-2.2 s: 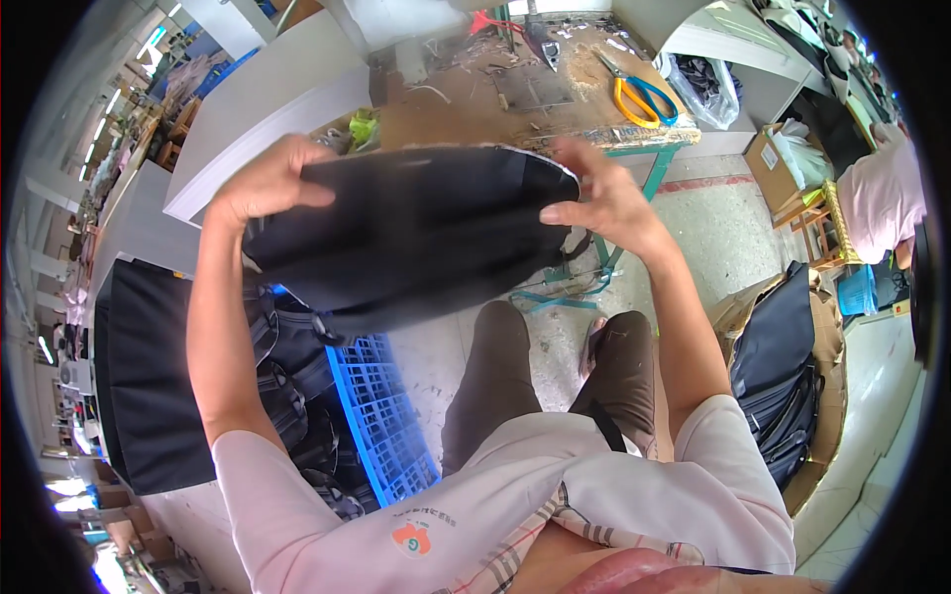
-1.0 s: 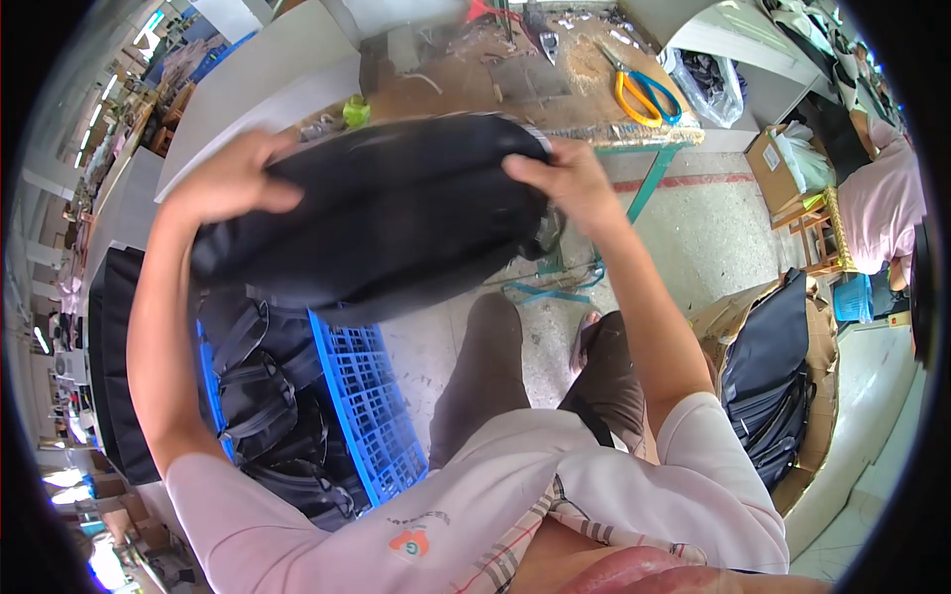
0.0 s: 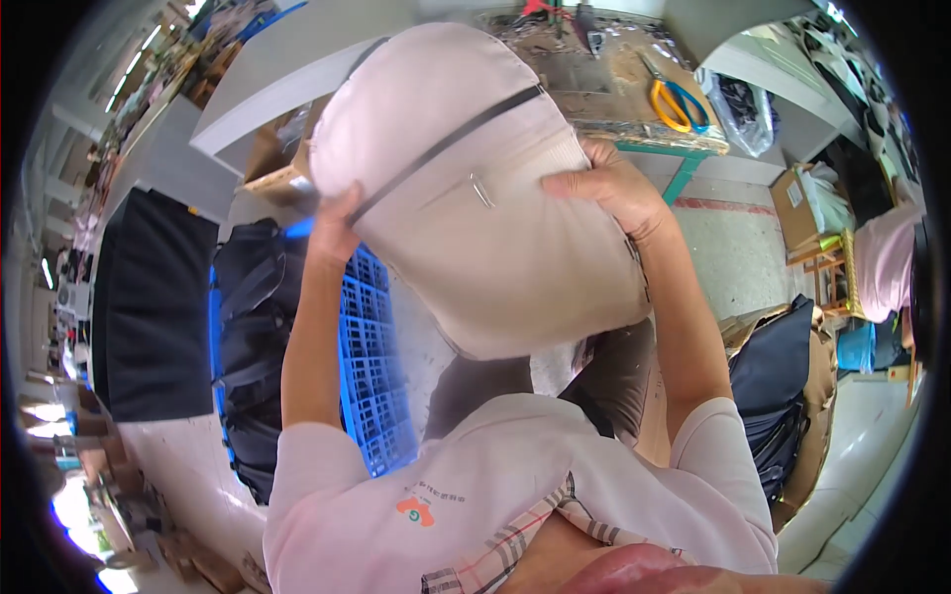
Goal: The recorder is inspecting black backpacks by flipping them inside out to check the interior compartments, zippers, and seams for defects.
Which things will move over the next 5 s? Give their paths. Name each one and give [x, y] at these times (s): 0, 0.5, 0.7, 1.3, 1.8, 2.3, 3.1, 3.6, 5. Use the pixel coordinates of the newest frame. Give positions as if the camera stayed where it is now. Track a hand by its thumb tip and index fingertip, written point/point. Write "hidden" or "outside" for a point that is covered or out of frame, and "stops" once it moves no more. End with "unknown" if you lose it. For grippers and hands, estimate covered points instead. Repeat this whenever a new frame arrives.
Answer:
black backpack panel with pale lining: [475, 193] [489, 151] [503, 144] [522, 160] [520, 166] [363, 312] [448, 144] [480, 124] [466, 214]
left hand: [352, 183]/[352, 164] [358, 115]/[359, 109] [372, 112]/[372, 108] [397, 126]/[398, 121] [399, 152]/[383, 138] [251, 330]/[247, 283] [371, 214]/[349, 176] [416, 180]/[392, 148] [417, 262]/[439, 262]
right hand: [547, 191]/[531, 171] [588, 120]/[589, 122] [595, 104]/[597, 104] [615, 123]/[621, 129] [626, 151]/[625, 149] [470, 180]/[473, 162] [594, 144]/[591, 141] [617, 114]/[613, 110] [561, 232]/[565, 218]

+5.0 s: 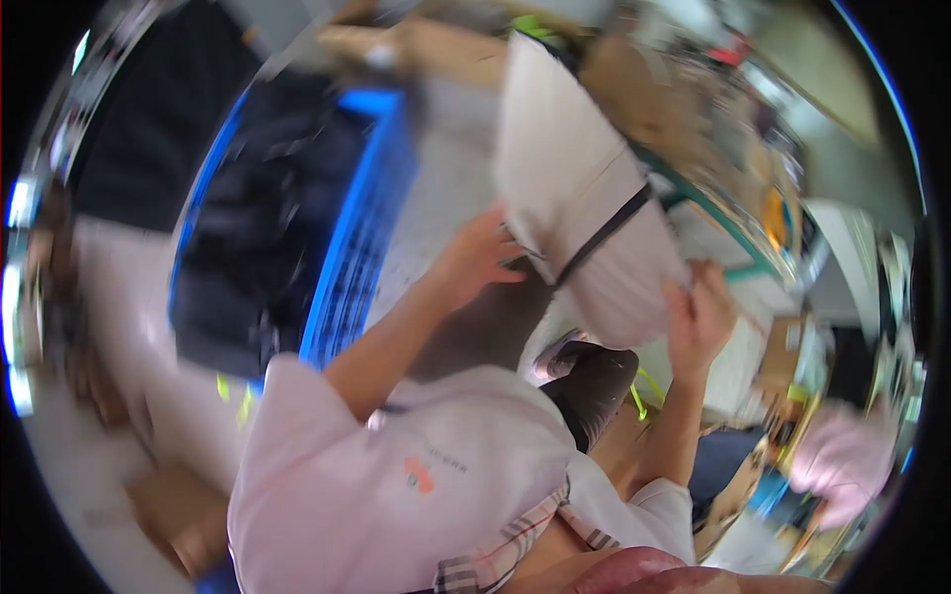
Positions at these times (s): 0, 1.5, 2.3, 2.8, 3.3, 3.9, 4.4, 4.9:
black backpack panel with pale lining: [724, 457] [724, 457] [708, 493] [619, 513] [560, 431] [495, 216] [477, 101] [558, 91]
left hand: [503, 209]/[513, 218] [399, 200]/[387, 181] [497, 273]/[495, 251] [660, 334]/[639, 333] [549, 315]/[549, 327] [360, 148]/[369, 127] [318, 91]/[338, 68] outside
right hand: [670, 280]/[679, 271] [635, 518]/[623, 519] [698, 526]/[695, 532] [766, 441]/[764, 388] [707, 548]/[741, 484] [517, 429]/[515, 379] [649, 216]/[650, 191] [712, 189]/[712, 173]

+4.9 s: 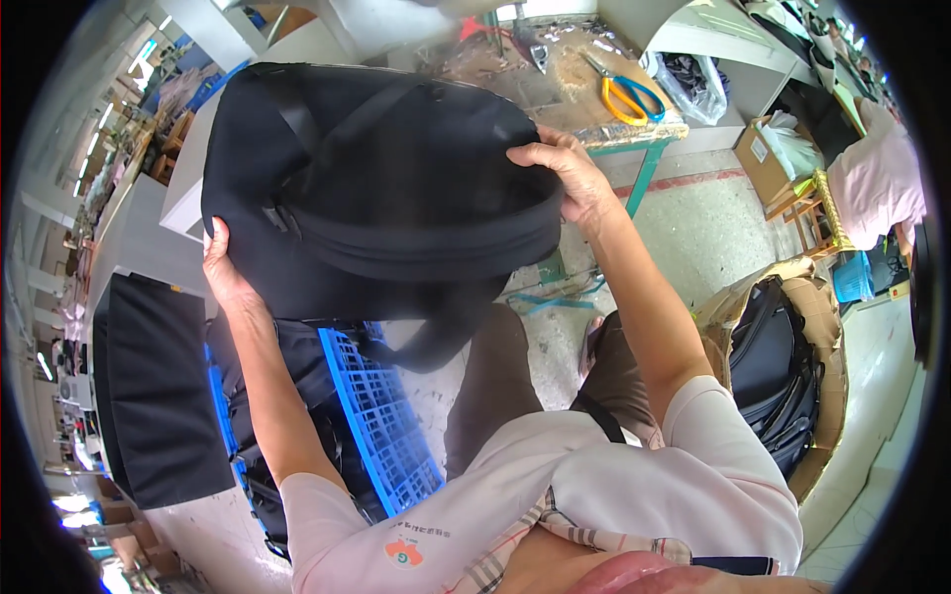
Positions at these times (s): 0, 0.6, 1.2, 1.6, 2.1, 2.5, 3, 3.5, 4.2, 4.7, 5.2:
black backpack panel with pale lining: [379, 190] [389, 142] [448, 224] [426, 232] [463, 187] [462, 194] [352, 386] [390, 249] [514, 199] stops
left hand: [217, 218]/[223, 201] [244, 148]/[249, 138] [355, 220]/[311, 172] [302, 245]/[309, 233] [334, 153]/[357, 154] [352, 172]/[364, 168] [222, 353]/[277, 268] [331, 109]/[302, 162] [423, 47]/[406, 74] [408, 65]/[385, 84] [414, 71]/[364, 59]
right hand: [516, 153]/[509, 138] [521, 111]/[520, 104] [514, 204]/[502, 185] [547, 225]/[532, 187] [532, 157]/[530, 161] [558, 184]/[552, 185] [422, 279]/[404, 292] [506, 301]/[522, 239] [605, 156]/[609, 164] [589, 146]/[596, 152] [583, 157]/[588, 159]

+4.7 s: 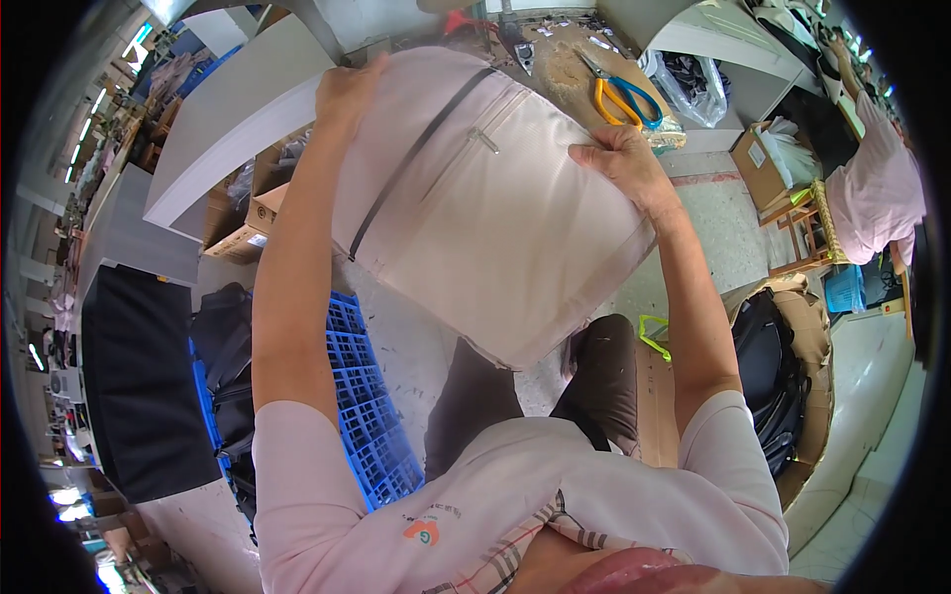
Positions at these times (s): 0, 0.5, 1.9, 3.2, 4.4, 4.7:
black backpack panel with pale lining: [487, 205] [485, 210] [410, 194] [448, 180] [210, 365] hidden
left hand: [385, 60]/[362, 80] [386, 70]/[333, 57] [344, 300]/[330, 261] [401, 264]/[392, 229] [241, 390]/[233, 388] [348, 350]/[353, 349]
right hand: [576, 153]/[583, 159] [568, 169]/[574, 169] [572, 148]/[568, 146] [606, 131]/[603, 126] [685, 378]/[695, 363] [745, 468]/[746, 476]

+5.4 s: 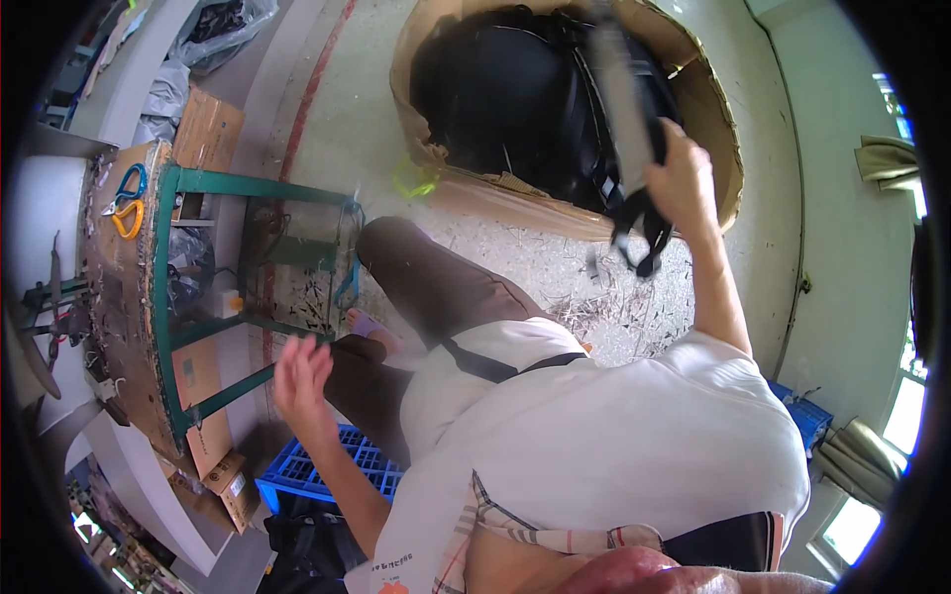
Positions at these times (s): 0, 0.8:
black backpack panel with pale lining: [627, 119] [199, 377]
left hand: [298, 357]/[297, 337] [211, 521]/[186, 500]
right hand: [664, 167]/[671, 131] [235, 371]/[182, 311]

